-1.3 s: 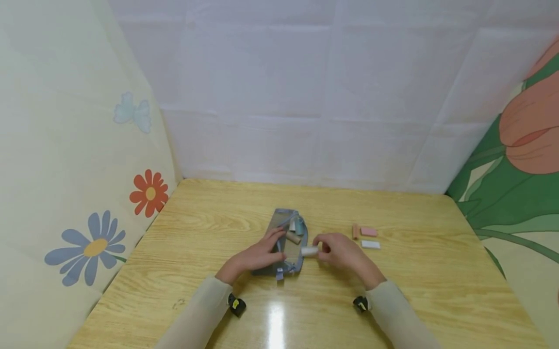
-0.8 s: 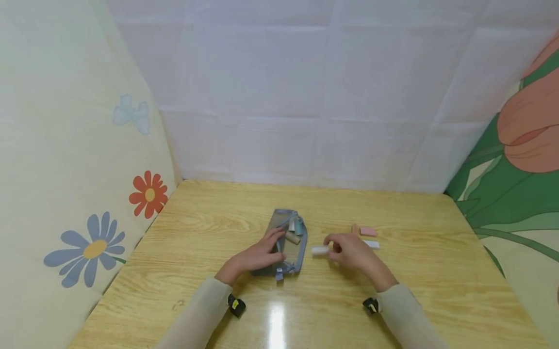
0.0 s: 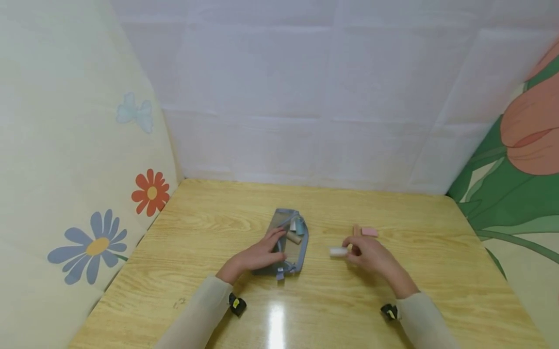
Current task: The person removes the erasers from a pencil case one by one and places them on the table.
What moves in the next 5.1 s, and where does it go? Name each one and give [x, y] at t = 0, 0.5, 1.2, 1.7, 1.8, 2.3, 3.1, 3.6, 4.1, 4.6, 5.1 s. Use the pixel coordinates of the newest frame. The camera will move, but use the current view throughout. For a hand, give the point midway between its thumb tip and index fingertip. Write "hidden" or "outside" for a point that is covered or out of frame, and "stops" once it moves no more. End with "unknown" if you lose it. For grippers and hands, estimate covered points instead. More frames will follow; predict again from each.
off-white eraser: [339, 252] [350, 254] [360, 257] [364, 257] [365, 257] [368, 257] stops
right hand: [336, 252] [347, 255] [357, 258] [360, 258] [361, 259] [364, 259] [367, 259] [368, 259] [368, 258] [361, 253] [351, 250]

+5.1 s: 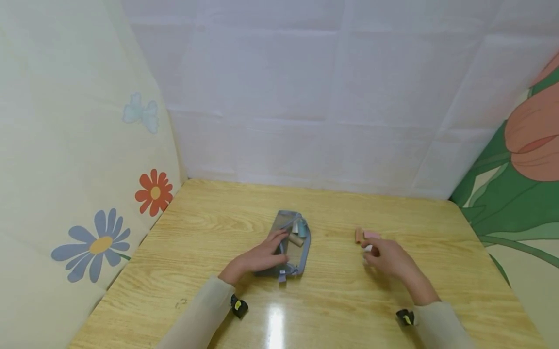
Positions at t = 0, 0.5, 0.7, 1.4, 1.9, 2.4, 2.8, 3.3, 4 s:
right hand: [353, 253] [345, 249] [340, 247] [327, 244] [319, 244] [311, 243] [306, 243] [300, 244] [293, 246]

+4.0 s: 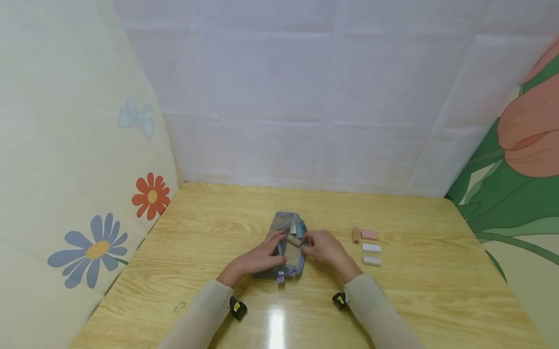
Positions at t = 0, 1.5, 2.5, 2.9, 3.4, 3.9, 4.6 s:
tan eraser: [294, 241] [295, 242] [305, 246] [311, 247] [320, 249] [325, 250] [331, 253]
right hand: [292, 246] [290, 246] [301, 248] [309, 250] [313, 250] [321, 252] [327, 255]

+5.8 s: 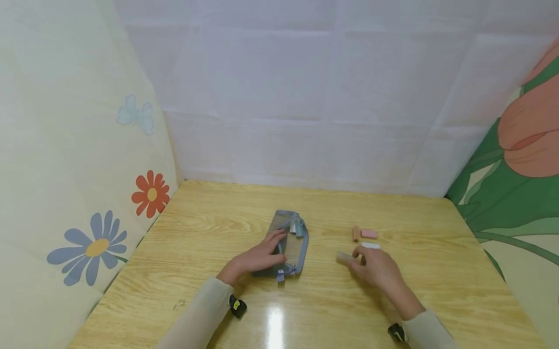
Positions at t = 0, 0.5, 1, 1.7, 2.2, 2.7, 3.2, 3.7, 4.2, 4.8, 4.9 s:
tan eraser: [345, 259] [352, 260] [359, 263] [366, 270] [372, 270] stops
right hand: [343, 262] [350, 265] [357, 265] [364, 272] [370, 272] [370, 272] [370, 273] [370, 273] [371, 275] [354, 262] [349, 258]

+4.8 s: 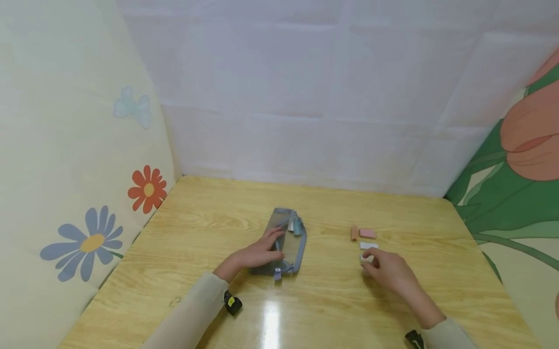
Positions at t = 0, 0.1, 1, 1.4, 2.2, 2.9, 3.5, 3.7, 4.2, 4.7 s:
right hand: [352, 262] [348, 258] [325, 242] [315, 238] [299, 233] [293, 235] stops

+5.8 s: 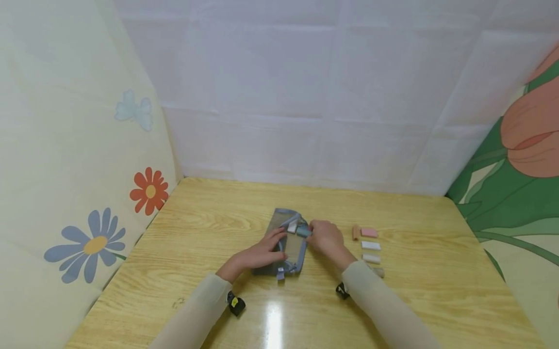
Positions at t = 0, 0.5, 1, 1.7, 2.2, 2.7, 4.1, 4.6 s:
blue eraser: [303, 231] [303, 235] [306, 237] [312, 241] [320, 241] [326, 240] [344, 240] [347, 242]
right hand: [300, 237] [299, 238] [302, 241] [309, 243] [315, 243] [321, 243] [338, 243] [341, 244]

